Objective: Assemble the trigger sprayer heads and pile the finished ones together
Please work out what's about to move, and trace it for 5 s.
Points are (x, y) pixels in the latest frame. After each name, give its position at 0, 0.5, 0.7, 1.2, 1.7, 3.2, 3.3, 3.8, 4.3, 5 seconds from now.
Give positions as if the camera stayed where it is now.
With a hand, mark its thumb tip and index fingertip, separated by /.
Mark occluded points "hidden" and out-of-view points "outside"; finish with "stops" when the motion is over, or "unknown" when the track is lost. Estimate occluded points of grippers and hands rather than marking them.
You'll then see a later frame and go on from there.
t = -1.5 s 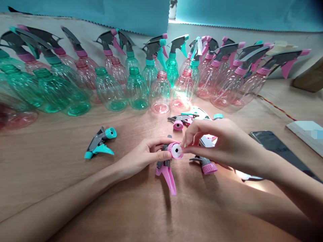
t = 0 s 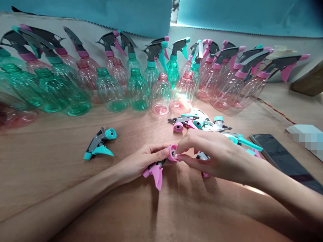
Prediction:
pink and grey sprayer head: (157, 166) (160, 169) (160, 168) (163, 172) (158, 176) (117, 149) (116, 136) stops
pink and grey sprayer head: (181, 122) (181, 122) (181, 122) (181, 122) (181, 122) (181, 122) (181, 122) (181, 122) (181, 124) (179, 132)
left hand: (174, 152)/(182, 155) (175, 153)/(182, 158) (174, 154)/(182, 155) (179, 165)/(181, 157) (177, 171)/(175, 160) (128, 140)/(135, 131) (133, 139)/(139, 131) (174, 155)/(177, 148) stops
right hand: (183, 155)/(180, 157) (187, 155)/(180, 155) (185, 153)/(176, 149) (182, 157)/(179, 158) (182, 167)/(172, 166) (188, 152)/(181, 141) (189, 144)/(184, 134) (192, 134)/(190, 127) (180, 132)/(180, 128) (176, 139)/(175, 139)

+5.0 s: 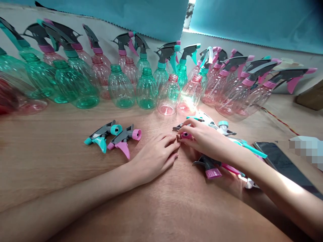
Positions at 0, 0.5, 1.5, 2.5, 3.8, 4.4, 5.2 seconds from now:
pink and grey sprayer head: (184, 132) (181, 139) (167, 144) (168, 145) (169, 148) (170, 149) (170, 152)
left hand: (178, 155)/(184, 148) (164, 140)/(165, 136) (165, 156)/(175, 146) (168, 153)/(170, 147) (171, 157)/(171, 155) (173, 159)/(173, 152) (171, 160)/(172, 153)
right hand: (181, 138)/(180, 139) (179, 147)/(178, 147) (200, 165)/(200, 165) (179, 153)/(182, 153) (181, 161)/(181, 158) (182, 161)/(179, 155) (182, 157)/(189, 152)

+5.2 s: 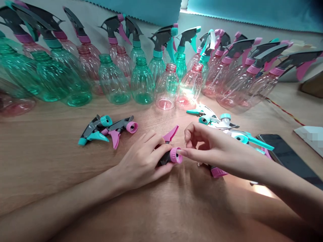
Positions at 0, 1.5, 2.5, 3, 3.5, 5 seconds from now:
right hand: (183, 156)/(190, 150) (182, 159)/(181, 156) (183, 147)/(196, 147) (187, 152)/(180, 141) (188, 155)/(176, 135) (186, 157)/(178, 136)

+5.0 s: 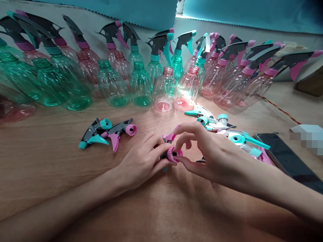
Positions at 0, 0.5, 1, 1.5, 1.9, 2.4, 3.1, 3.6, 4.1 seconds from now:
pink and grey sprayer head: (170, 149) (165, 150) (108, 178) (106, 162) (106, 160) (107, 158) stops
teal and grey sprayer head: (202, 118) (202, 118) (202, 118) (202, 118) (202, 118) (200, 117) (181, 126) (172, 158) (166, 157)
left hand: (170, 158)/(175, 151) (166, 160)/(169, 151) (113, 184)/(118, 170) (95, 179)/(110, 168) (127, 169)/(146, 160) (212, 125)/(199, 118) (196, 138)/(199, 123) (176, 174)/(184, 158) (170, 169)/(168, 152)
right hand: (184, 159)/(175, 138) (179, 162)/(173, 155) (158, 211)/(144, 202) (169, 203)/(160, 199) (201, 175)/(194, 163) (220, 171)/(219, 154) (219, 162)/(215, 138) (174, 188)/(171, 176) (161, 201)/(159, 169)

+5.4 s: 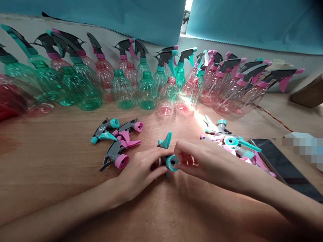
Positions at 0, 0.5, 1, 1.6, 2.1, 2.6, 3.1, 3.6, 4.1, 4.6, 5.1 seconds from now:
right hand: (182, 164)/(186, 166) (177, 159)/(183, 156) (176, 165)/(180, 156) (177, 168)/(183, 160) (178, 168)/(178, 161) (180, 163)/(177, 160) (187, 153)/(176, 155) (180, 162)/(181, 155) (175, 160)/(179, 159) (183, 152)/(182, 156) (180, 159)/(175, 152)

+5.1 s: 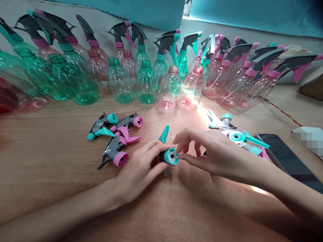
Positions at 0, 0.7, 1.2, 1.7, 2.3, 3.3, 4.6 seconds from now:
teal and grey sprayer head: (168, 152) (167, 152) (170, 154) (167, 149) (125, 126) (126, 116) (126, 116)
teal and grey sprayer head: (223, 122) (223, 122) (223, 122) (223, 122) hidden (230, 116) (189, 125)
left hand: (168, 162)/(176, 151) (168, 162)/(177, 152) (172, 167)/(178, 162) (168, 161)/(177, 151) (112, 139)/(125, 124) (233, 118)/(223, 115) (188, 134)/(189, 128)
right hand: (183, 157)/(178, 149) (180, 160)/(172, 139) (183, 161)/(175, 152) (179, 156)/(177, 152) (190, 150)/(188, 147) (245, 116)/(241, 114) (224, 146)/(220, 135)

